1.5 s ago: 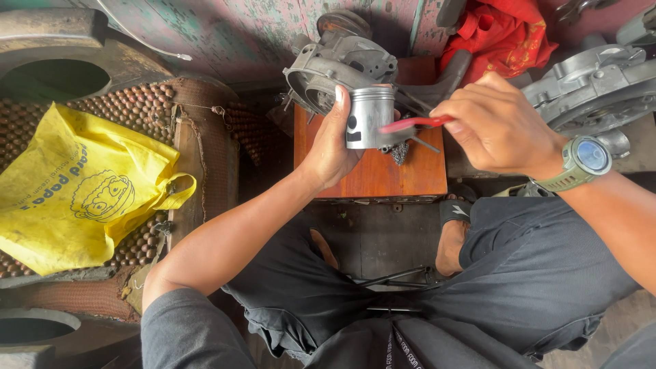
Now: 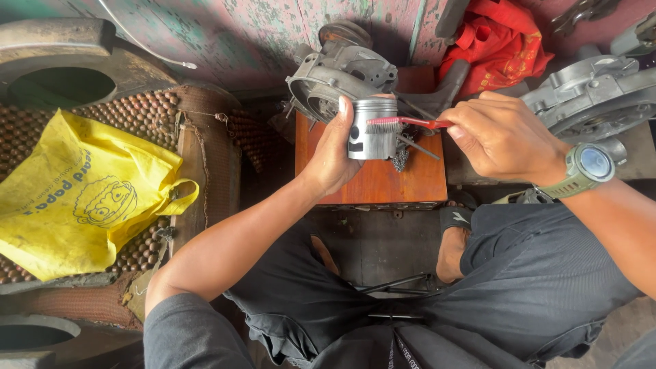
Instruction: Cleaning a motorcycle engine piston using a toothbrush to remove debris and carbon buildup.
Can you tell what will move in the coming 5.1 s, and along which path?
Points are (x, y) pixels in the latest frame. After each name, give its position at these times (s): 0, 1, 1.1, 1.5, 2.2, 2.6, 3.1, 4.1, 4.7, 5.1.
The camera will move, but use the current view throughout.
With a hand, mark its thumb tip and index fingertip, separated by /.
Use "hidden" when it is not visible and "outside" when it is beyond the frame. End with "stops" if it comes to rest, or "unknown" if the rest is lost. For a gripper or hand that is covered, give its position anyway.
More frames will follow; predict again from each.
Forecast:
silver engine piston: (372, 127) (380, 127) (379, 128) (384, 130) (388, 131) (387, 131) (389, 132) (389, 129) (390, 128) (387, 120)
red toothbrush: (441, 124) (450, 114) (448, 114) (452, 114) (454, 113) (456, 115) (456, 112) (461, 107) stops
left hand: (343, 100)/(394, 98) (352, 100)/(412, 110) (351, 103)/(400, 112) (356, 110)/(398, 110) (359, 113)/(397, 105) (359, 113)/(395, 105) (360, 114)/(396, 105) (358, 111)/(395, 107) (359, 111)/(395, 90) (353, 92)/(400, 85)
right hand: (453, 125)/(443, 118) (454, 117)/(445, 114) (456, 114)/(447, 113) (460, 114)/(448, 115) (470, 107)/(450, 110) (461, 113)/(443, 118) (464, 108)/(448, 113) (465, 107)/(451, 108) stops

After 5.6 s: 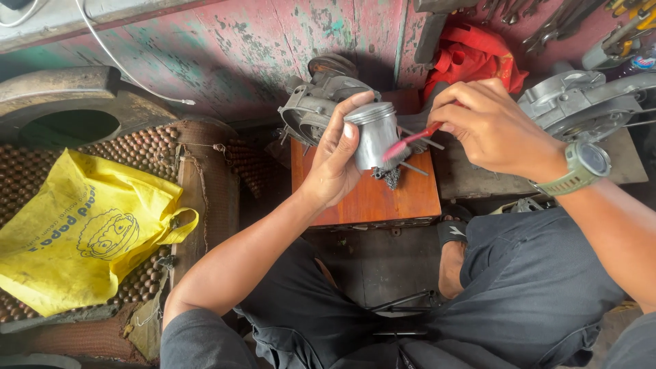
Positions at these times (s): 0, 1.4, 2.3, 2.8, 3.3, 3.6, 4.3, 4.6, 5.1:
silver engine piston: (373, 135) (364, 117) (371, 125) (374, 131) (374, 136) (374, 132) (378, 135) (380, 137) (388, 142)
red toothbrush: (437, 126) (438, 113) (463, 120) (434, 146) (443, 150) (444, 147) (440, 148) (443, 145) (444, 143)
left hand: (353, 128)/(371, 97) (347, 117)/(350, 98) (350, 117)/(370, 98) (351, 121)/(377, 103) (354, 113)/(384, 105) (350, 108)/(387, 104) (346, 108)/(398, 123) (351, 108)/(402, 133) (364, 112)/(407, 149)
right hand: (446, 125)/(435, 123) (462, 115)/(432, 97) (469, 119)/(485, 102) (432, 155)/(438, 149) (451, 162)/(449, 148) (452, 161)/(452, 144) (445, 159)/(455, 140) (449, 154)/(457, 140) (443, 150)/(453, 131)

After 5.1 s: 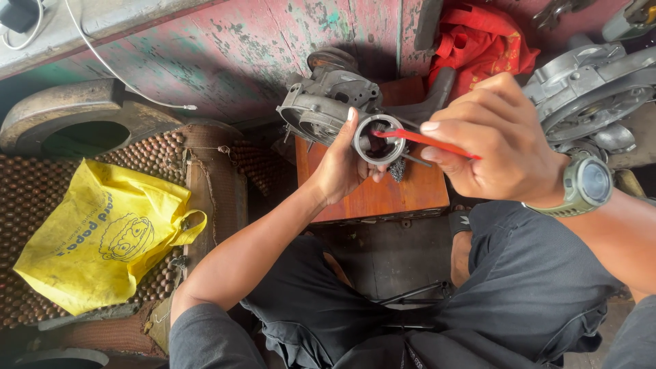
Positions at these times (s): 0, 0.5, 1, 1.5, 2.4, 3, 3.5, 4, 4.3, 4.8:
silver engine piston: (378, 139) (377, 151) (379, 154) (382, 160) (382, 159) (381, 158) (381, 158) (381, 159) (380, 162) (382, 166)
red toothbrush: (427, 140) (425, 146) (425, 143) (426, 149) (423, 150) (424, 149) (437, 145) (427, 138) (410, 157) (417, 158)
left hand: (351, 110)/(399, 145) (355, 112)/(400, 154) (362, 113)/(397, 157) (373, 124)/(399, 151) (375, 123)/(393, 161) (371, 122)/(393, 160) (370, 121)/(394, 157) (371, 121)/(397, 156) (372, 124)/(395, 158) (377, 128)/(396, 166)
right hand: (427, 148)/(435, 127) (428, 154)/(438, 126) (428, 154)/(435, 129) (425, 153)/(435, 139) (418, 153)/(430, 136) (427, 158)/(439, 135) (454, 147)/(445, 135) (415, 145)/(414, 132) (401, 161)/(399, 148) (408, 165)/(403, 148)

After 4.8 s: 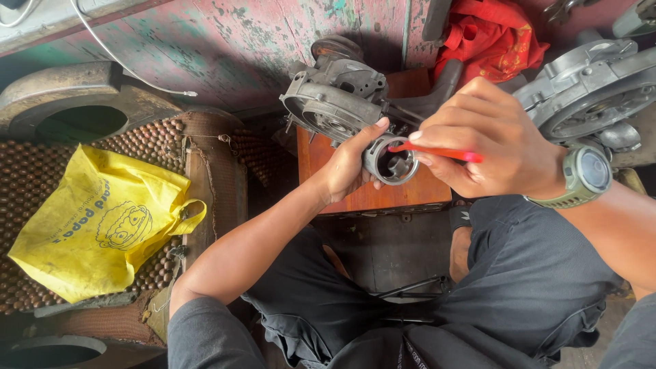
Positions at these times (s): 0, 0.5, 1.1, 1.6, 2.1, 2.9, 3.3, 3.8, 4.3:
silver engine piston: (391, 159) (392, 160) (390, 160) (389, 159) (388, 161) (388, 157) (387, 155) (385, 150) (384, 145)
red toothbrush: (432, 151) (440, 152) (429, 152) (432, 152) (427, 166) (434, 165) (429, 163) (446, 151) (436, 151)
left hand: (387, 119)/(404, 159) (387, 119)/(405, 161) (388, 120)/(402, 164) (385, 119)/(402, 160) (386, 120)/(399, 162) (383, 117)/(395, 157) (381, 115)/(393, 156) (373, 111)/(400, 148) (370, 108)/(397, 142)
right hand: (421, 158)/(417, 140) (428, 154)/(432, 141) (415, 154)/(419, 144) (418, 156)/(427, 145) (411, 159)/(422, 158) (419, 165)/(421, 151) (414, 161)/(412, 150) (426, 148)/(432, 137) (418, 149)/(427, 138)

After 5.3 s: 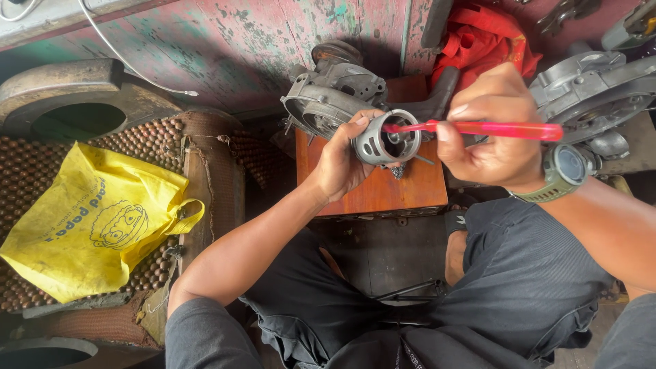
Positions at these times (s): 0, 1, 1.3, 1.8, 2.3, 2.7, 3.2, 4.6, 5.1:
silver engine piston: (387, 136) (390, 133) (391, 131) (379, 127) (385, 130) (391, 129) (384, 131) (372, 127) (370, 126)
red toothbrush: (463, 127) (475, 109) (481, 107) (520, 49) (481, 98) (481, 121) (456, 140) (453, 131) (487, 149)
left hand: (366, 121)/(386, 123) (366, 121)/(389, 119) (365, 121)/(388, 116) (352, 119)/(382, 116) (358, 122)/(381, 113) (365, 122)/(386, 116) (358, 125)/(379, 117) (347, 128)/(363, 110) (343, 128)/(358, 107)
right hand: (441, 124)/(456, 113) (456, 101)/(488, 83) (460, 97)/(493, 82) (522, 33)/(548, 15) (463, 97)/(496, 79) (457, 106)/(477, 121) (431, 137)/(458, 137) (431, 128)/(450, 128) (479, 147)/(512, 148)

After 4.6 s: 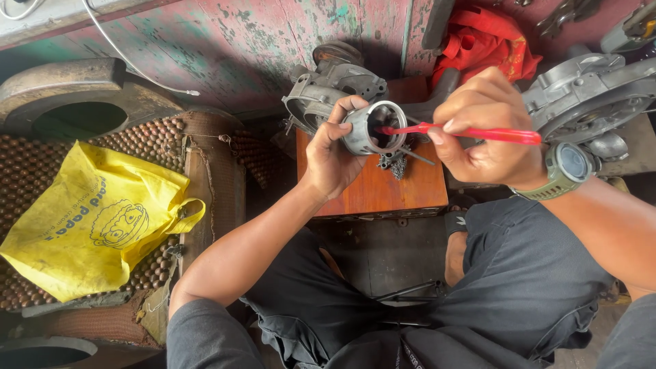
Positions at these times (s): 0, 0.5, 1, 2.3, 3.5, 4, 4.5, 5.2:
red toothbrush: (455, 131) (488, 149) (491, 134) (430, 149) (420, 158) (412, 159) (410, 163) (405, 167)
left hand: (349, 129)/(365, 110) (345, 129)/(360, 107) (351, 126)/(366, 107) (339, 121)/(362, 108) (347, 127)/(355, 112) (345, 125)/(353, 113) (333, 106)/(345, 120) (343, 113)/(347, 115)
right hand: (433, 128)/(452, 129) (481, 146)/(513, 147) (480, 128)/(511, 127) (415, 152)/(441, 155) (398, 162)/(422, 161) (391, 166)/(419, 169) (395, 170)/(424, 174) (388, 168)/(417, 172)

